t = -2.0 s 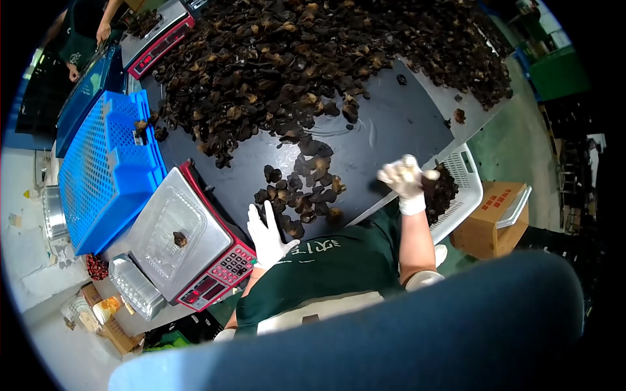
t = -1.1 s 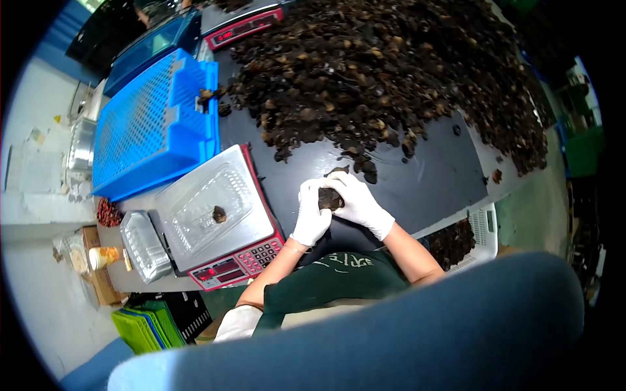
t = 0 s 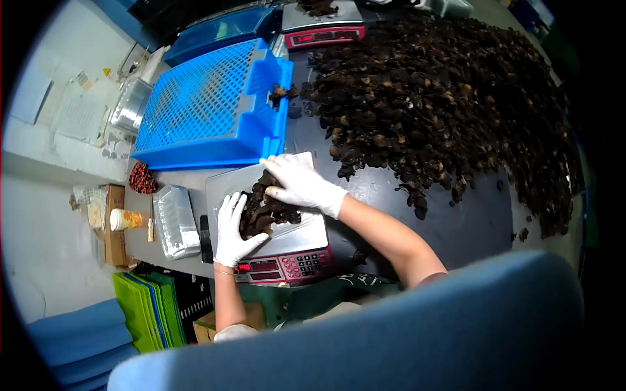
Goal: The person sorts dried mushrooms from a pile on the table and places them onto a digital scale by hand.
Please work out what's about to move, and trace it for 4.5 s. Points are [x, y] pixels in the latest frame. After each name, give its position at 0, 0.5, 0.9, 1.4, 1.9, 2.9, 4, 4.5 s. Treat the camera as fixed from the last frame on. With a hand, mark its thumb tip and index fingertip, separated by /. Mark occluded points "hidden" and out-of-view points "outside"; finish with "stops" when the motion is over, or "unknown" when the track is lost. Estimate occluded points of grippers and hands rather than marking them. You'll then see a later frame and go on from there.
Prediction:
clear plastic tray: [262, 203] [262, 203] [262, 203] [262, 203] [262, 203] [262, 203] [262, 203] [251, 176]
handful of dark mushrooms: [262, 208] [273, 208] [273, 208] [273, 208] [273, 208] [273, 208] [273, 208] [249, 174]
left hand: [267, 236]/[244, 197] [278, 229]/[246, 194] [365, 271]/[376, 252] [366, 238]/[375, 223] [282, 222]/[282, 210] [194, 233]/[191, 218] [223, 235]/[216, 225] [210, 203]/[208, 196]
right hand: [268, 185]/[262, 160] [327, 207]/[327, 178] [409, 200]/[413, 193] [391, 261]/[393, 254] [324, 227]/[322, 218] [300, 206]/[291, 190] [330, 211]/[329, 191] [295, 163]/[291, 140]

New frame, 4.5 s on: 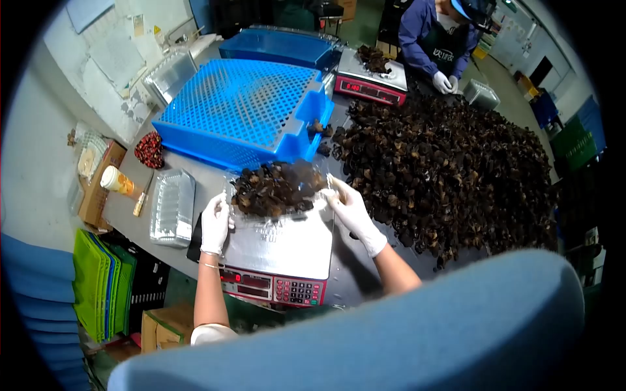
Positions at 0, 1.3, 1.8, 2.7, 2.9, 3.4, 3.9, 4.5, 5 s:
clear plastic tray: [277, 194] [220, 89] stops
clear plastic tray: hidden [177, 206] [210, 216] [281, 228] [281, 228] [281, 228] [281, 228] [281, 228] [287, 225]
handful of dark mushrooms: [276, 191] [221, 88] stops
handful of dark mushrooms: hidden hidden hidden hidden hidden hidden [396, 269] [382, 293] [364, 289]
left hand: [227, 203]/[226, 196] [175, 206]/[172, 211] [242, 243]/[237, 237] [406, 300]/[408, 297] [418, 311]/[416, 323] [361, 234]/[372, 213] [378, 262]/[390, 257] [362, 281]/[382, 269] [285, 224]/[282, 212]
right hand: [327, 197]/[328, 176] [439, 262]/[438, 255] [407, 278]/[410, 270] [438, 332]/[441, 330] [431, 316]/[436, 309] [449, 237]/[458, 235] [407, 278]/[420, 263] [390, 313]/[411, 294] [362, 308]/[375, 276]

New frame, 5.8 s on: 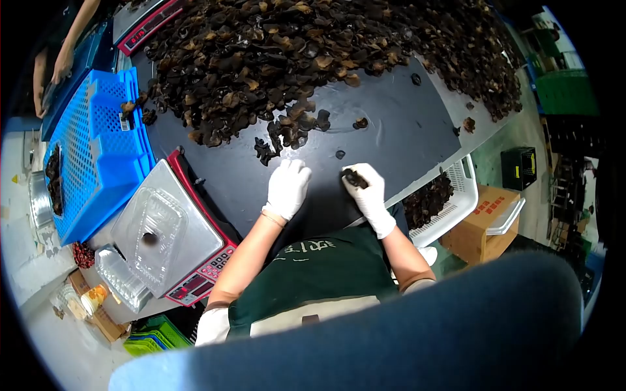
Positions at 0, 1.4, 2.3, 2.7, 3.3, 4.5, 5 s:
small bunch of dark mushrooms: [291, 127] [284, 141] [285, 165] [287, 166] [282, 183] [140, 261] hidden
left hand: [307, 178]/[307, 174] [166, 249]/[152, 229] [270, 167]/[269, 159] [275, 150]/[278, 145] [300, 198]/[297, 192] [145, 259]/[139, 252] [137, 250]/[133, 239]
right hand: [343, 178]/[347, 171] [274, 182]/[263, 159] [308, 171]/[295, 147] [355, 164]/[347, 152] [355, 123]/[360, 119] [198, 222]/[190, 214] [164, 261]/[138, 242]

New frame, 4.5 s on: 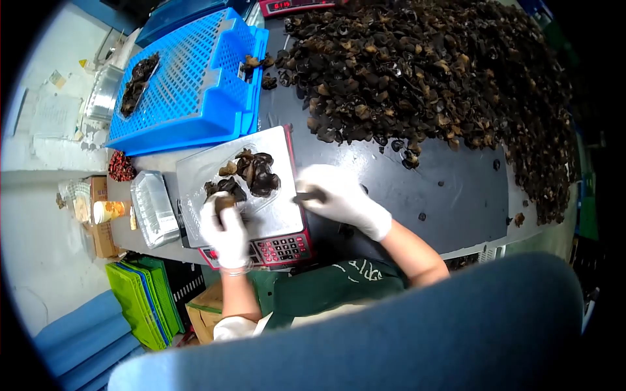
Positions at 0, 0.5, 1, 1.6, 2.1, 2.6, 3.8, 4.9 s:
handful of dark mushrooms: [246, 177] [246, 177] [246, 177] [246, 177] [238, 186] [239, 187] [225, 194] [269, 186]
left hand: [225, 206]/[222, 197] [209, 193]/[208, 180] [219, 182]/[218, 169] [151, 226]/[152, 209] [219, 214]/[200, 194] [238, 213]/[218, 189] [193, 205]/[182, 196] [349, 246]/[355, 237]
right hand: [305, 199]/[304, 189] [234, 218]/[218, 186] [236, 203]/[238, 161] [328, 167]/[325, 150] [259, 210]/[257, 162] [272, 202]/[271, 148] [249, 187]/[241, 178] [429, 237]/[432, 230]

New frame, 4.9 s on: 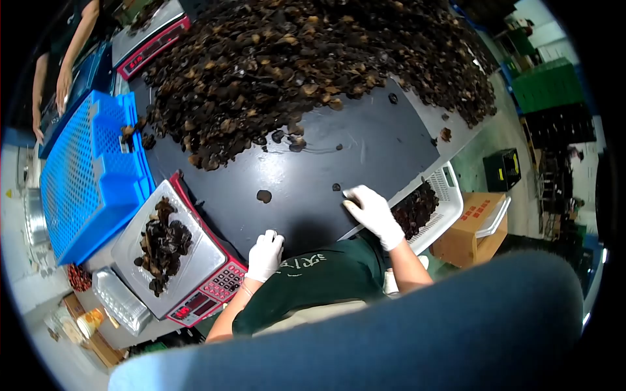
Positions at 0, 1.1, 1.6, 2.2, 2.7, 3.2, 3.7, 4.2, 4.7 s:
small bunch of dark mushrooms: hidden hidden hidden [284, 154] [285, 204] [289, 204] [291, 205] [292, 206] [256, 248]
left hand: [281, 250]/[282, 239] [284, 188]/[281, 170] [257, 151]/[265, 130] [261, 156]/[273, 127] [281, 239]/[296, 229] [258, 218]/[262, 193] [283, 208]/[281, 194] [296, 208]/[284, 192] [255, 240]/[264, 239]
right hand: [347, 204]/[349, 196] [331, 160]/[332, 149] [370, 163]/[375, 151] [423, 202]/[425, 201] [329, 200]/[328, 185] [300, 193]/[292, 176] [356, 177]/[368, 186] [360, 168]/[371, 176] [302, 181]/[301, 174]

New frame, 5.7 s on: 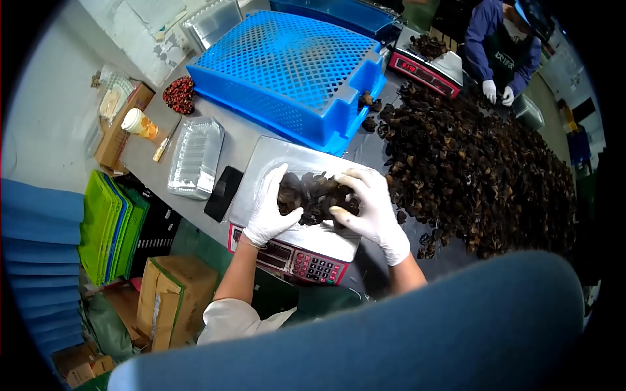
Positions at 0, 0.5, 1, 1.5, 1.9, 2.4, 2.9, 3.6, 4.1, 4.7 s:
clear plastic tray: [313, 196] [313, 196] [319, 190] [308, 112] [286, 38] stops
clear plastic tray: hidden hidden hidden hidden hidden [198, 155] [206, 158] [298, 191] stops
handful of dark mushrooms: [315, 197] [315, 197] [318, 189] [301, 108] [285, 36] stops
small bunch of dark mushrooms: hidden hidden hidden hidden hidden hidden hidden hidden [472, 251] [435, 260]
left hand: [297, 209]/[285, 166] [236, 193]/[227, 174] [269, 199]/[270, 187] [257, 121]/[257, 114] [250, 90]/[240, 79] [204, 157]/[200, 160] [203, 155]/[201, 151] [409, 258]/[422, 242] [416, 175]/[405, 159] [409, 264]/[414, 259]
right hand: [337, 211]/[339, 178] [390, 218]/[392, 204] [372, 209]/[373, 193] [362, 123]/[367, 111] [384, 157]/[379, 148] [424, 233]/[421, 226] [414, 269]/[411, 264] [420, 248]/[425, 243] [471, 255]/[477, 253] [439, 271]/[443, 269]

